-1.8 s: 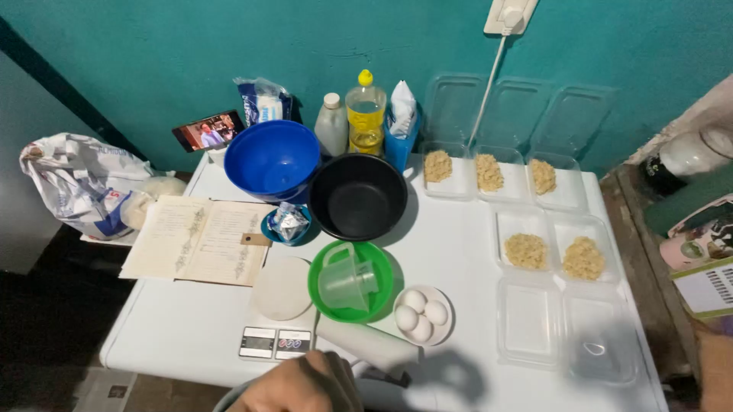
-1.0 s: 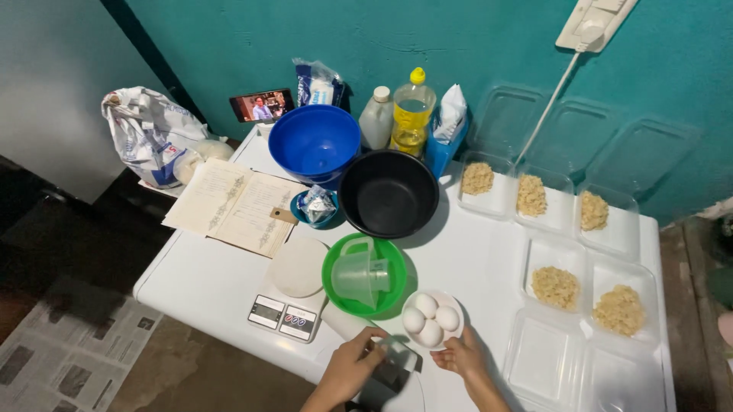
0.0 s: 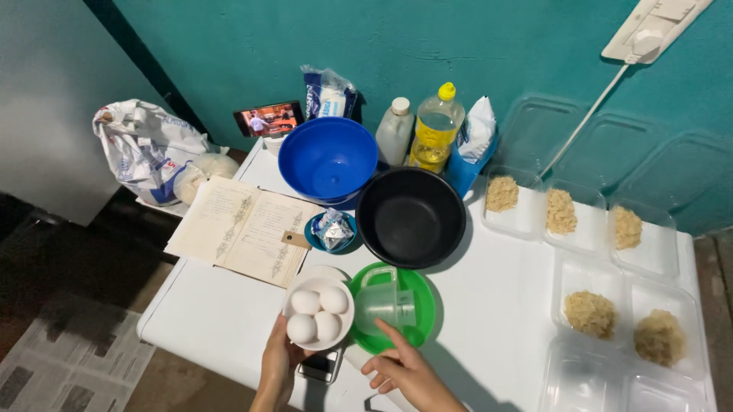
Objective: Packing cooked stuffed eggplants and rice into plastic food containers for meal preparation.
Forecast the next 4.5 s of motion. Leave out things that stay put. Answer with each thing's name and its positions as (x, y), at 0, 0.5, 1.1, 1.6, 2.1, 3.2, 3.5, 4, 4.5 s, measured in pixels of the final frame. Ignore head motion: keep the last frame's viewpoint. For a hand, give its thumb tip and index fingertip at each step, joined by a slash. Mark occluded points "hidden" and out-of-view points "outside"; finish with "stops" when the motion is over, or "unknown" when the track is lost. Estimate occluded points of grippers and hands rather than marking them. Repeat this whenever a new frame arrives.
white bowl of eggs: (317, 314) (321, 299) (328, 300) stops
clear hinged container with rice: (589, 311) (589, 311) (589, 311) (589, 311) (600, 334) (543, 327) (539, 297) (557, 300) (537, 300)
clear hinged container with rice: (662, 335) (662, 335) (662, 335) (662, 335) (662, 335) (662, 335) (662, 335) (673, 336) (637, 352)
left hand: (284, 319)/(301, 310) (285, 303)/(300, 298) (289, 316)/(287, 309) outside/(515, 403) (511, 397)/(510, 400) (598, 255)/(632, 248) (573, 241)/(624, 224) (527, 297)/(536, 269) (499, 334)/(487, 299)
right hand: (378, 360)/(381, 322) (432, 380)/(421, 368) (502, 405)/(489, 392) (613, 411)/(589, 408) (641, 391)/(619, 389) outside (530, 362)/(523, 364) (612, 345)/(616, 344) (623, 391)/(634, 382)

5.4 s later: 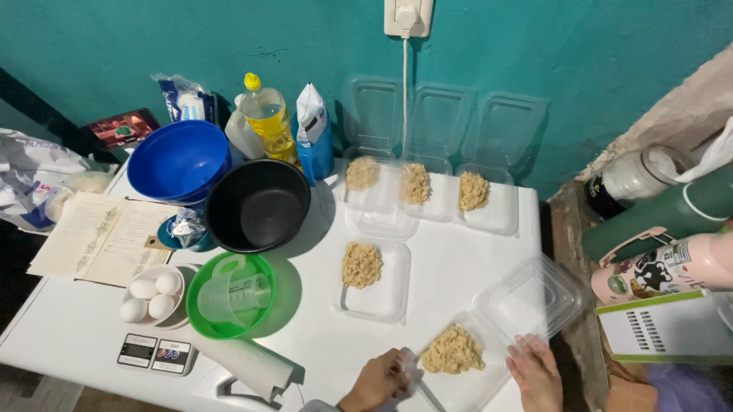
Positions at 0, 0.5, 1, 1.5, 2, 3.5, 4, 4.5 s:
clear hinged container with rice: (470, 353) (442, 288) (439, 282) stops
left hand: (407, 375)/(407, 362) (400, 341)/(402, 331) (399, 340)/(404, 326) (401, 350)/(409, 341) (522, 395)/(533, 396) outside outside outside
right hand: (528, 348)/(526, 337) (470, 249)/(473, 233) (480, 284)/(488, 271) (535, 396)/(521, 385) outside outside unknown

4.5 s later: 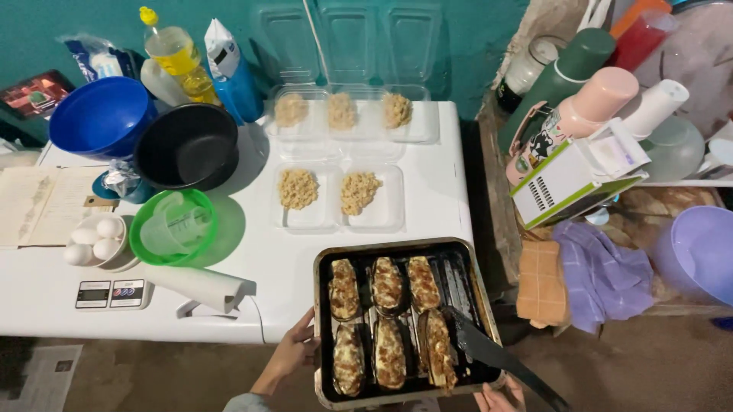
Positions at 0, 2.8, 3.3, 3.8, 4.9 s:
baking tray of stuffed eggplants: (403, 323) (335, 280) stops
left hand: (315, 342)/(316, 309) outside outside outside outside

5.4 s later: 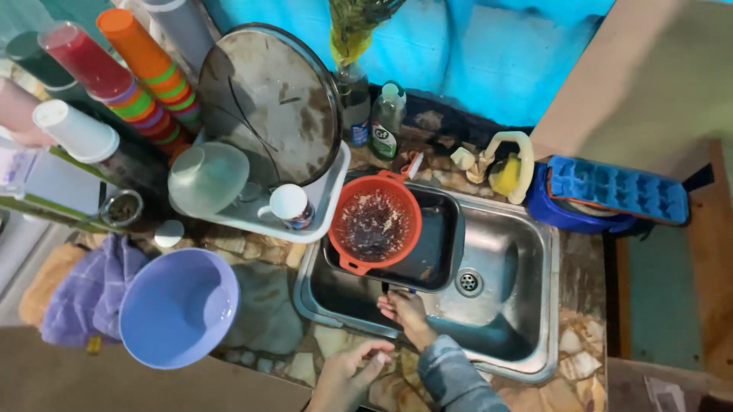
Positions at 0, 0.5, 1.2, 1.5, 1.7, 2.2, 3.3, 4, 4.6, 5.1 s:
black slotted spatula: hidden (435, 223) (481, 260) (456, 272) (445, 284) (432, 281) (464, 295) (468, 305) (466, 291) (440, 270)
yellow sponge: (506, 175) (506, 175) (506, 175) (506, 175) (506, 175) (506, 175) (479, 254) (527, 274) (478, 285) (509, 268)
cream swivel faucet: (518, 142) (518, 142) (518, 142) (518, 142) (497, 157) (502, 161) (514, 159) stops
left hand: (381, 354)/(387, 346) (376, 348)/(378, 336) (483, 283)/(479, 272) (467, 293)/(468, 291) (451, 308)/(454, 300) (437, 316)/(436, 304) (465, 310)/(459, 300) (456, 337)/(439, 339) (463, 329)/(445, 323) (438, 297)/(418, 289)
right hand: (392, 292)/(388, 291) (435, 199)/(430, 206) (548, 290)/(545, 295) (556, 229)/(554, 218) (512, 190)/(505, 174) (467, 168)/(470, 149) (487, 273)/(478, 248) (530, 281)/(534, 261) (490, 298)/(481, 275) (509, 282)/(500, 263)

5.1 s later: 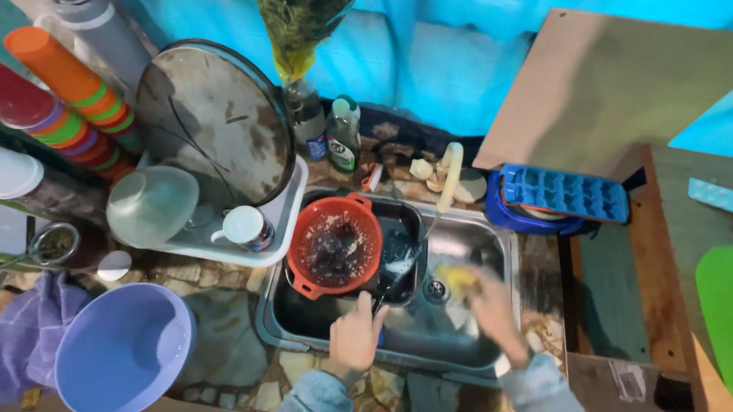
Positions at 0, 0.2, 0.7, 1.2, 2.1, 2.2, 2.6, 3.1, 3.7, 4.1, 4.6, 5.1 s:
black slotted spatula: (389, 284) (396, 270) (409, 251) (413, 255) (425, 236) (434, 226) (435, 225) (420, 251) (414, 255) (413, 245) (414, 251) (419, 248)
yellow sponge: (457, 278) (465, 206) (467, 182) stops
left hand: (388, 312)/(369, 303) (393, 298)/(380, 287) (407, 275)/(397, 271) (407, 286)/(400, 276) (411, 256)/(413, 267) (420, 240)/(424, 252) (421, 254)/(425, 260) (401, 304)/(400, 306) (396, 307)/(393, 310) (396, 301)/(394, 303) (405, 311)/(400, 309) (403, 294)/(402, 295)
right hand: (458, 292)/(448, 274) (466, 213)/(470, 197) (445, 202)/(431, 206) (425, 217)/(431, 222) (461, 216)/(455, 215) (467, 206)/(458, 211) (472, 198)/(462, 199) (414, 238)/(441, 199) (425, 206)/(431, 212) (410, 238)/(413, 235) (427, 209)/(431, 209) (431, 231)/(434, 230)

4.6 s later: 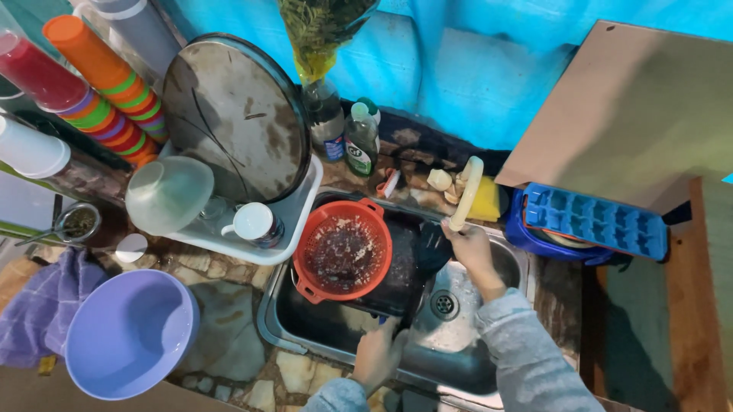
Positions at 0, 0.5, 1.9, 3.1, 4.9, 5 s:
black slotted spatula: (424, 269) (430, 267) (427, 274) (428, 264) (431, 312) (427, 321)
left hand: (409, 332)/(404, 329) (409, 315)/(408, 315) (419, 303)/(418, 285) (413, 299)/(419, 304) (327, 377)/(366, 354) (354, 391)/(331, 349)
right hand: (441, 225)/(446, 225) (444, 250)/(447, 249) (429, 245)/(448, 234) (439, 264)/(444, 256) (456, 326)/(462, 317) (446, 343)/(450, 330)

